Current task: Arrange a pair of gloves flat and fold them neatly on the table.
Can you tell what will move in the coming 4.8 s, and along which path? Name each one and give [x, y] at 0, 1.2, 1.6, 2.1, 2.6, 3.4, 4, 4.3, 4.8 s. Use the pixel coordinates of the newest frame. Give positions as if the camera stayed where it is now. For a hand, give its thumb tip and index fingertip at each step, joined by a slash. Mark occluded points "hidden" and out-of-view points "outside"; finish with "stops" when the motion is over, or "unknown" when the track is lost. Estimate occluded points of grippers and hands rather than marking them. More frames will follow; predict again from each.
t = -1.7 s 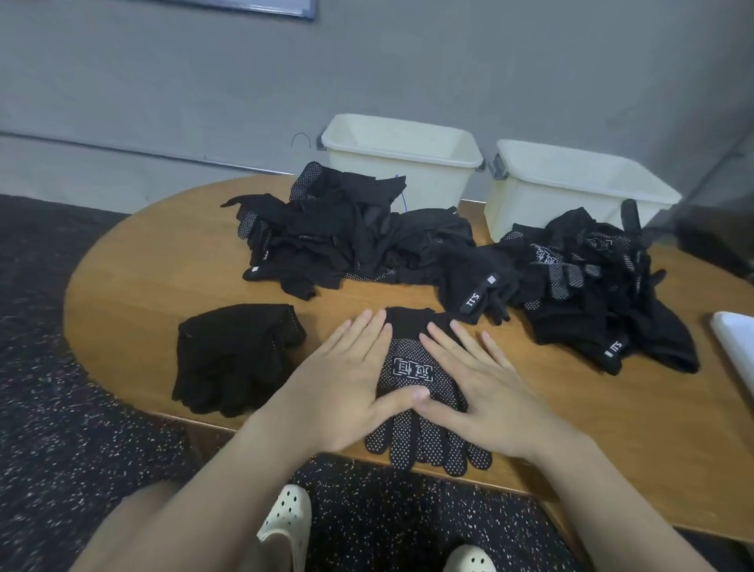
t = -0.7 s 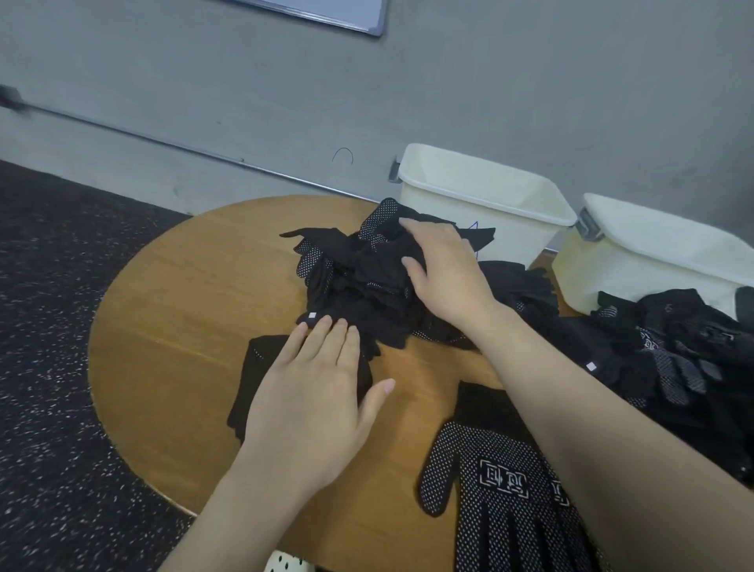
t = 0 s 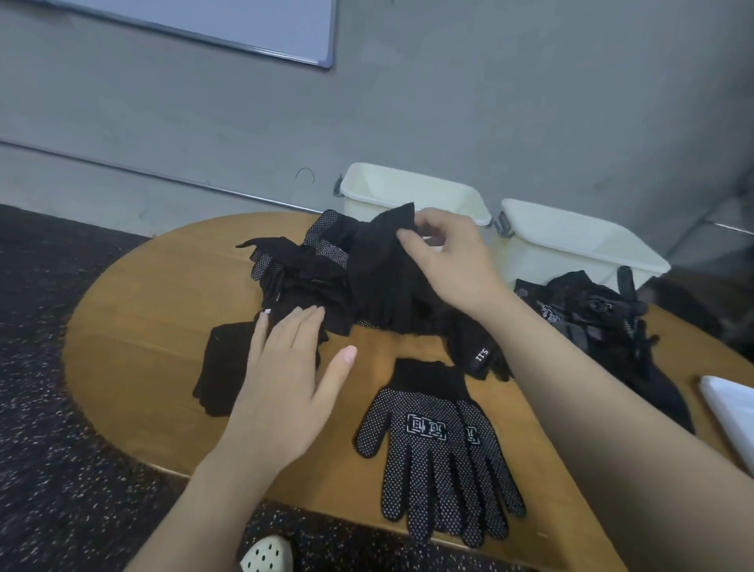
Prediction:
black glove with white grip dots: [383, 269] [422, 402] [468, 403] [482, 428] [430, 444] [411, 422] [411, 423] [402, 426] [412, 428]
left hand: [349, 344]/[326, 304] [415, 357]/[440, 375] [455, 398]/[477, 378] [457, 419]/[465, 392] [408, 397]/[405, 407] [385, 378]/[381, 385] [385, 392]/[363, 389] [373, 398]/[358, 384] [418, 425]/[413, 369]
right hand: [403, 232]/[404, 251] [445, 375]/[441, 366] [485, 358]/[477, 379] [518, 377]/[492, 375] [460, 388]/[472, 425] [433, 372]/[441, 386] [431, 377]/[438, 371] [414, 402]/[412, 379] [413, 433]/[411, 372]

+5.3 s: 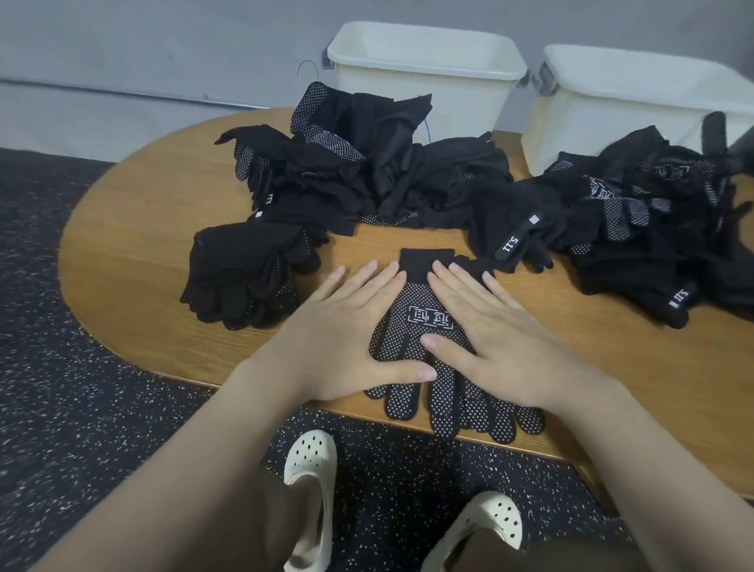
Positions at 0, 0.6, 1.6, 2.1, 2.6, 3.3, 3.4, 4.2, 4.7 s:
black glove with white grip dots: [422, 328] [465, 335] stops
black fingerless 5.11 glove: [512, 224] [512, 224] [519, 205] [488, 221] [446, 290] [439, 258] [445, 252] [514, 290] [579, 322]
left hand: [432, 371]/[405, 265] [455, 297]/[442, 241] [461, 300]/[442, 241] [414, 209]/[433, 210] [436, 257]/[446, 244] [413, 223]/[423, 211] [421, 222]/[430, 204] [477, 241]/[475, 225] [578, 275]/[576, 287]
right hand: [426, 334]/[430, 267] [472, 271]/[471, 252] [559, 190]/[574, 192] [553, 196]/[571, 187] [480, 251]/[482, 232] [503, 252]/[522, 257] [503, 253]/[525, 271] [547, 259]/[515, 262] [616, 314]/[603, 317]

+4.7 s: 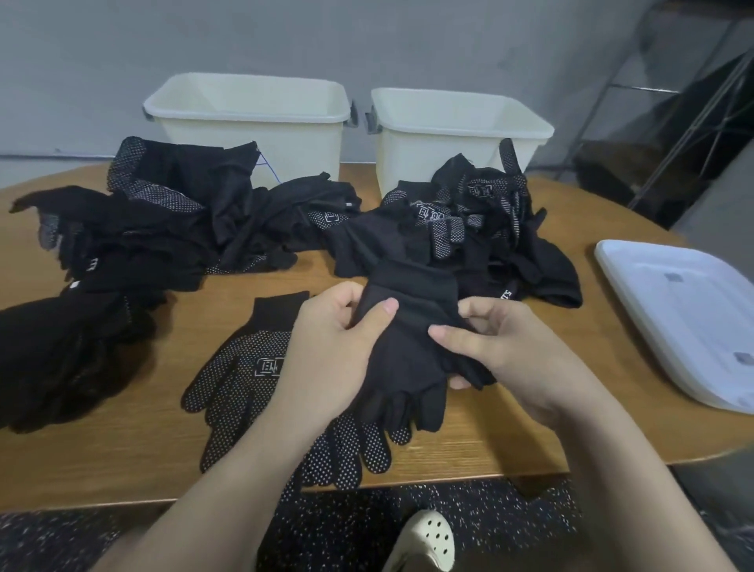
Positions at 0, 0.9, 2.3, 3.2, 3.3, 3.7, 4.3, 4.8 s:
black fingerless 5.11 glove: [406, 342] [448, 372] [428, 379] [428, 379] [428, 379] [428, 379] hidden hidden
black fingerless 5.11 glove: [371, 239] [371, 239] [371, 239] [360, 239] [361, 236] [382, 283] [441, 351] [441, 359]
left hand: [390, 300]/[394, 311] [453, 398]/[448, 321] [368, 267]/[373, 229] [353, 237]/[341, 230] [353, 229]/[347, 219] [336, 224]/[344, 250] [423, 296]/[410, 328] [428, 336]/[418, 326]
right hand: [433, 329]/[430, 332] [460, 348]/[471, 337] [458, 291]/[469, 277] [366, 315]/[379, 244] [359, 312]/[382, 225] [412, 289]/[401, 269] [470, 306]/[472, 329] [460, 323]/[477, 338]

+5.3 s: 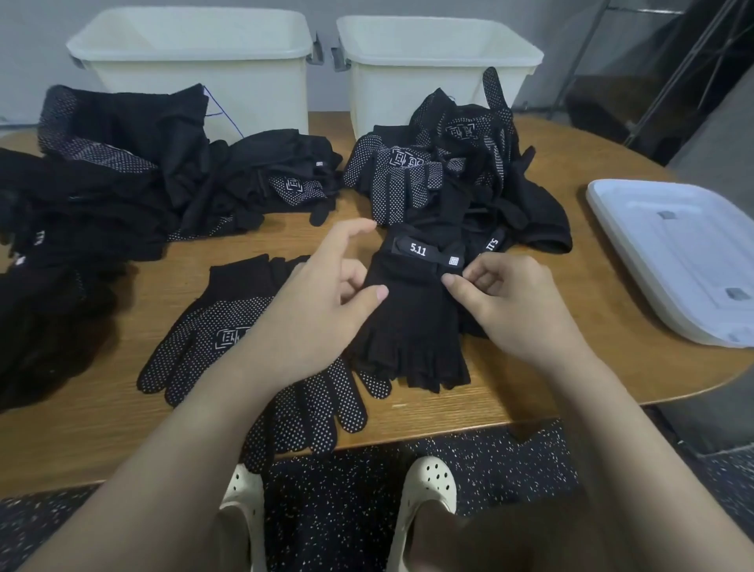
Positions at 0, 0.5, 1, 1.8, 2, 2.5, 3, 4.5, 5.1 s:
black fingerless 5.11 glove: [415, 309] [414, 315] [425, 323] [421, 324] [414, 325] [486, 340] [546, 340] [493, 343] [493, 343]
black glove with white grip dots: [398, 171] [398, 171] [398, 171] [398, 171] [398, 171] [398, 171] [398, 171] [379, 173] [379, 157]
left hand: [381, 285]/[374, 221] [379, 309]/[372, 266] [420, 331]/[418, 259] [411, 304]/[401, 246] [389, 289]/[393, 255] [452, 325]/[454, 262] [530, 357]/[526, 277] [331, 288]/[323, 232] [327, 256]/[322, 205]
right hand: [446, 276]/[465, 296] [442, 281]/[460, 294] [435, 281]/[432, 264] [433, 275]/[457, 287] [428, 289]/[455, 294] [502, 285]/[524, 289] [536, 296]/[542, 286] [359, 175]/[381, 143] [382, 108]/[375, 116]

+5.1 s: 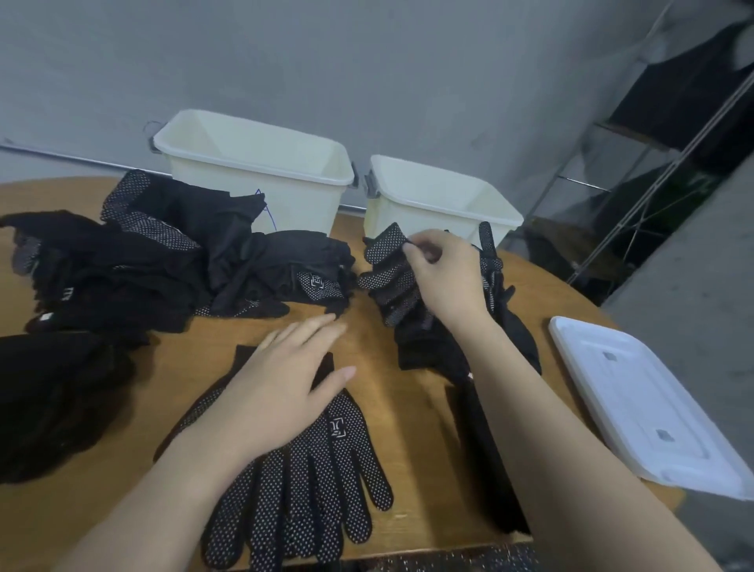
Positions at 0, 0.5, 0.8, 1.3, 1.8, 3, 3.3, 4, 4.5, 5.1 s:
black glove with white grip dots: [398, 277] [305, 308] [263, 380] [271, 392] [248, 415] [242, 451] [251, 429] [256, 415] [242, 424] [236, 440]
left hand: [356, 364]/[352, 314] [292, 334]/[300, 315] [226, 342]/[234, 367] [259, 340]/[236, 367] [260, 368]/[244, 303] [209, 388]/[222, 388] [213, 375]/[214, 365] [195, 387]/[187, 370] [176, 407]/[166, 376] [189, 488]/[87, 540]
right hand: [411, 246]/[404, 250] [357, 301]/[344, 296] [336, 396]/[303, 356] [271, 370]/[251, 353] [240, 395]/[226, 365] [267, 405]/[264, 404] [270, 381]/[286, 397] [271, 375]/[287, 375] [237, 408]/[244, 360] [204, 493]/[228, 365]

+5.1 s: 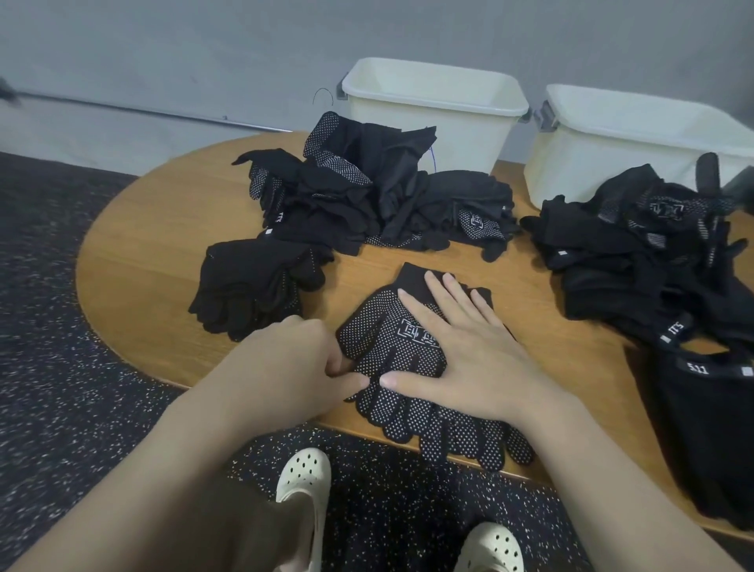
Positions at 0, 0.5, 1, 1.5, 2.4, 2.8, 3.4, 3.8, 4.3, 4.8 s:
black glove with white grip dots: [406, 344] [426, 341] [426, 339] [426, 339] [426, 339] hidden hidden hidden hidden hidden
black glove with white grip dots: [338, 149] [338, 149] [338, 149] [331, 143] [405, 179] [420, 321] [423, 333] stops
left hand: [369, 373]/[304, 387] [409, 341]/[398, 286] [338, 263]/[334, 238] [308, 264]/[288, 231] [309, 208]/[306, 173] [402, 286]/[400, 313] [408, 289]/[411, 302] [394, 288]/[396, 314] [372, 294]/[370, 293] [379, 302]/[374, 297]
right hand: [384, 377]/[400, 281] [398, 381]/[425, 273] [369, 237]/[374, 228] [326, 188]/[329, 176] [465, 59]/[441, 94] [451, 216]/[439, 257] [446, 281]/[445, 292] [445, 277]/[463, 298] [444, 290]/[458, 306] [448, 267]/[456, 285]

